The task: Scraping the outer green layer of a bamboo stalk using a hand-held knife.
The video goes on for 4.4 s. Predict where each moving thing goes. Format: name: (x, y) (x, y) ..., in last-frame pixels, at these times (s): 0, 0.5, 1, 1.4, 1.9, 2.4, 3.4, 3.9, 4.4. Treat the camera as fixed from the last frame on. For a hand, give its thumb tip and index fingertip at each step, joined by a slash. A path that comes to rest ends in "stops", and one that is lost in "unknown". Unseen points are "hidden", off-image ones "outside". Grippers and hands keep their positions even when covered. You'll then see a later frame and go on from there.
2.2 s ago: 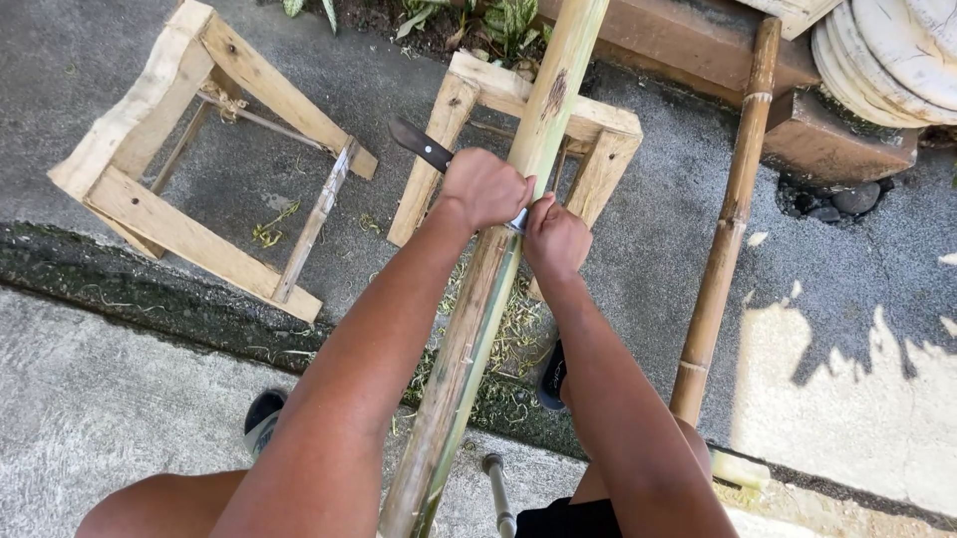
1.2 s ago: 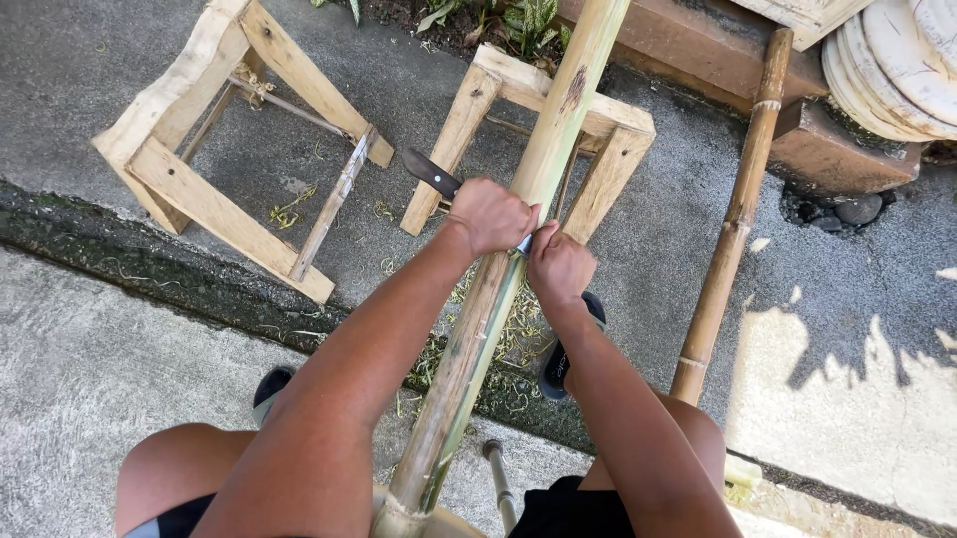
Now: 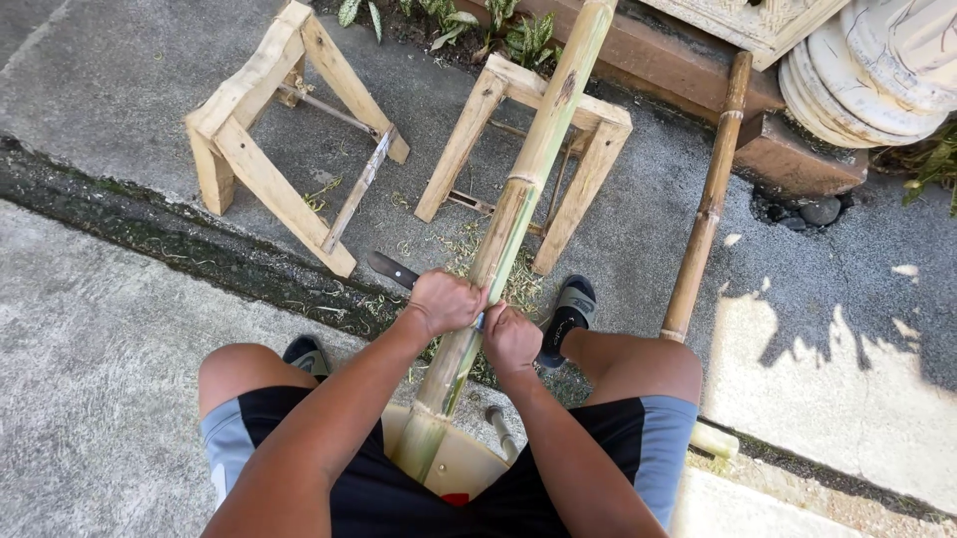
knife with dark wooden handle: (447, 300) (420, 360) (435, 299) (487, 172) (493, 156) (490, 159) (432, 269) (402, 341) (429, 272)
left hand: (487, 293)/(455, 312) (456, 351)/(431, 365) (474, 286)/(446, 306) (526, 166)/(491, 185) (531, 152)/(496, 167) (530, 155)/(493, 171) (473, 260)/(442, 277) (443, 328)/(417, 340) (475, 260)/(440, 280)
right hand: (499, 301)/(497, 326) (467, 359)/(469, 380) (485, 288)/(484, 314) (529, 172)/(526, 201) (538, 158)/(531, 187) (534, 163)/(527, 189) (481, 266)/(478, 288) (450, 334)/(451, 355) (480, 259)/(473, 290)

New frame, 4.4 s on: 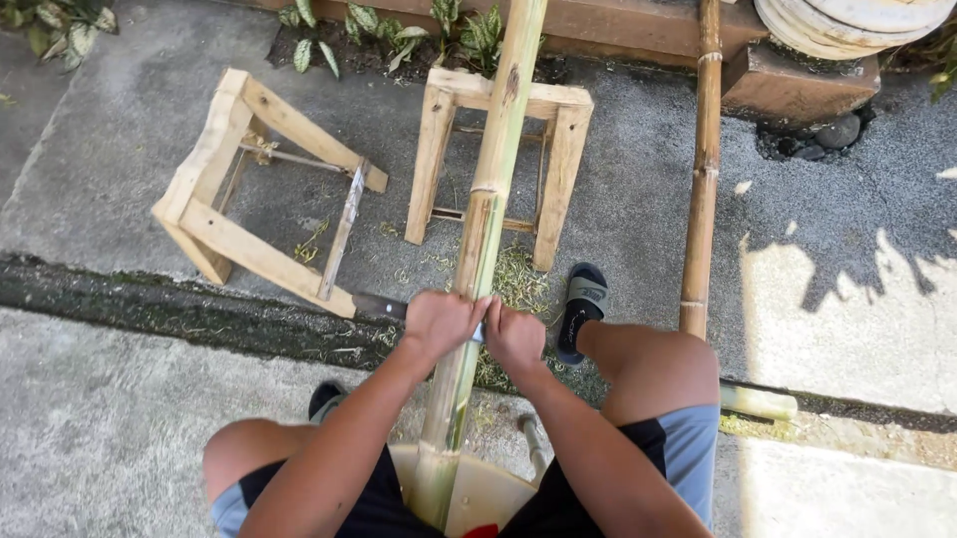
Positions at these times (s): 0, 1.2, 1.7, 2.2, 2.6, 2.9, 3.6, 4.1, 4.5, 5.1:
knife with dark wooden handle: (444, 323) (470, 184) (458, 210) (425, 276) (400, 341) (397, 335) (440, 173) (443, 175) (445, 177) (438, 201)
left hand: (489, 301)/(458, 328) (503, 169)/(474, 197) (491, 197)/(462, 223) (458, 260)/(429, 286) (432, 324)/(406, 348) (433, 313)/(410, 334) (475, 161)/(441, 187) (475, 162)/(445, 186) (476, 167)/(444, 190) (467, 191)/(439, 215)
right hand: (493, 297)/(494, 329) (520, 176)/(518, 205) (509, 205)/(506, 232) (479, 269)/(478, 295) (450, 330)/(450, 358) (445, 317)/(451, 342) (487, 168)/(484, 196) (491, 169)/(488, 198) (491, 173)/(487, 200) (483, 201)/(479, 224)

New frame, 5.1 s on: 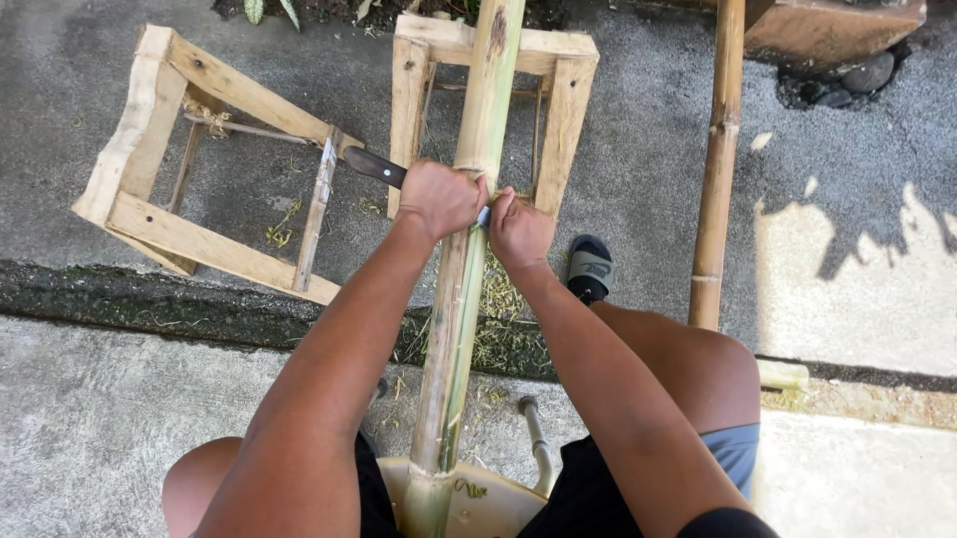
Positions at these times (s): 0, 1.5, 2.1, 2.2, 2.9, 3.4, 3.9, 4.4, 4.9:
knife with dark wooden handle: (444, 197) (437, 180) (409, 271) (410, 298) (382, 390) (423, 192) (425, 221) (420, 286) (407, 363)
left hand: (483, 180)/(448, 218) (478, 163)/(440, 198) (446, 251)/(416, 287) (446, 279)/(415, 313) (419, 362)/(389, 391) (462, 176)/(427, 209) (468, 202)/(434, 228) (461, 270)/(428, 296) (447, 340)/(418, 364)
right hand: (505, 190)/(501, 220) (499, 172)/(498, 209) (473, 254)/(476, 288) (469, 282)/(473, 314) (440, 358)/(447, 387) (480, 173)/(483, 215) (488, 209)/(488, 239) (481, 272)/(483, 300) (469, 344)/(472, 368)

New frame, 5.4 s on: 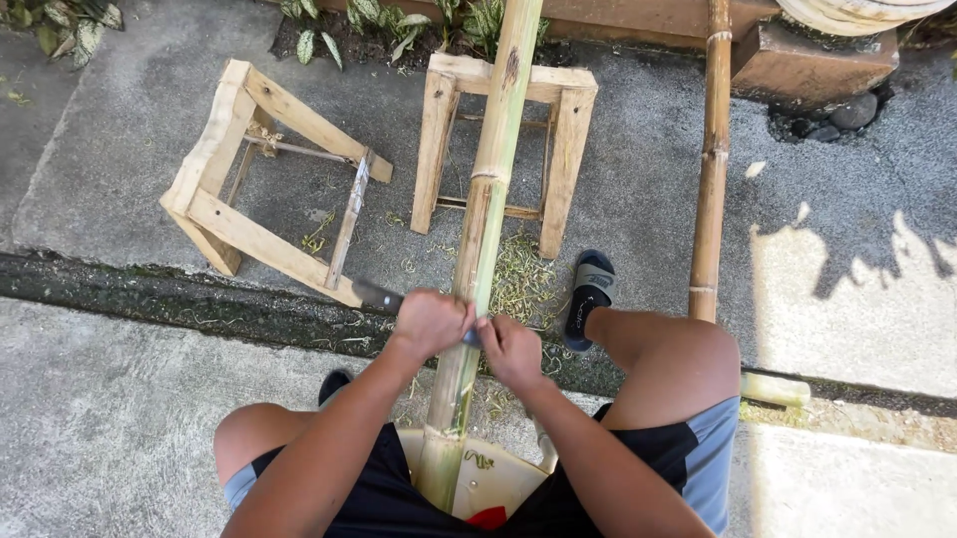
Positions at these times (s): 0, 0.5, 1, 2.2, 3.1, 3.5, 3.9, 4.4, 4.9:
knife with dark wooden handle: (437, 321) (449, 258) (444, 271) (428, 323) (441, 296) (444, 284) (435, 307) (443, 301) (444, 304)
left hand: (471, 306)/(443, 321) (484, 245)/(453, 265) (476, 260)/(448, 278) (460, 309)/(434, 325) (474, 283)/(447, 300) (476, 275)/(443, 291) (467, 292)/(439, 311) (474, 297)/(446, 315) (476, 297)/(443, 317)
right hand: (484, 321)/(494, 340) (480, 282)/(496, 280) (477, 291)/(492, 290) (463, 343)/(478, 340) (474, 318)/(489, 317) (478, 305)/(491, 309) (470, 324)/(482, 323) stops

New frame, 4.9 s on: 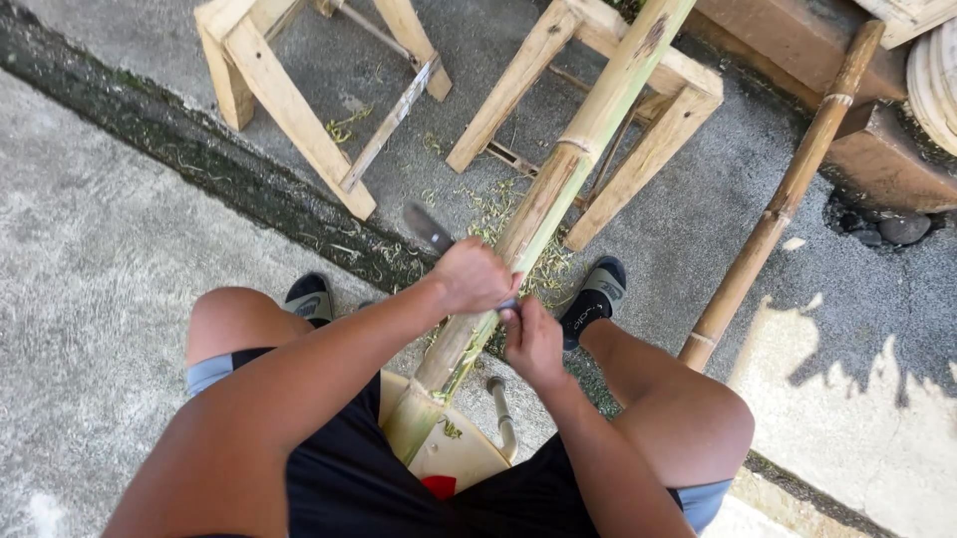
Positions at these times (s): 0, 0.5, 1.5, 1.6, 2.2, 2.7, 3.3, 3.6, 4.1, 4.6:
knife with dark wooden handle: (478, 279) (481, 277) (472, 292) (476, 287) (470, 291) (460, 308) (447, 317) (425, 347) (461, 270) (457, 274)
left hand: (517, 286)/(473, 293) (520, 280)/(478, 290) (510, 295)/(466, 306) (514, 287)/(471, 301) (500, 303)/(462, 304) (495, 311)/(459, 317) (482, 321)/(445, 330) (461, 340)/(427, 352) (491, 255)/(431, 265) (477, 256)/(431, 272)
right hand: (507, 311)/(517, 314) (504, 308)/(515, 311) (500, 322)/(511, 325) (505, 315)/(515, 318) (499, 323)/(504, 321) (486, 338)/(498, 342) (476, 350)/(489, 351) (458, 374)/(470, 375) (491, 297)/(504, 300) (485, 294)/(502, 299)

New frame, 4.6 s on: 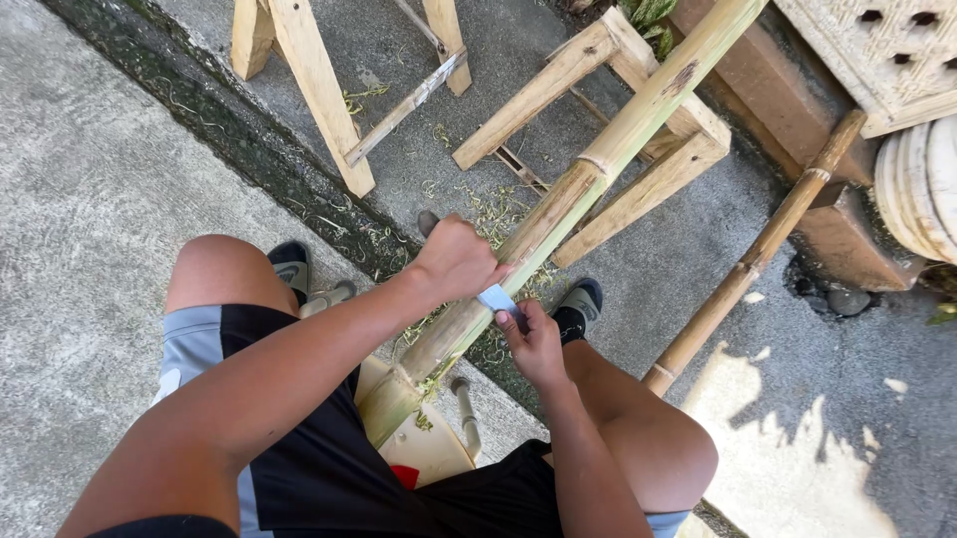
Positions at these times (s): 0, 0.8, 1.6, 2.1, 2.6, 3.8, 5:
knife with dark wooden handle: (481, 285) (490, 275) (508, 271) (503, 274) (501, 277) stops
left hand: (509, 274)/(459, 278) (498, 203)/(472, 238) (516, 200)/(488, 234) (504, 208)/(478, 238) (503, 217)/(477, 245) (506, 228)/(479, 253) (511, 215)/(481, 240)
right hand: (502, 312)/(514, 319) (514, 295)/(519, 320) (550, 266)/(533, 289) (546, 270)/(532, 295) (543, 275)/(528, 297) (537, 284)/(523, 307) (506, 315)/(523, 320)

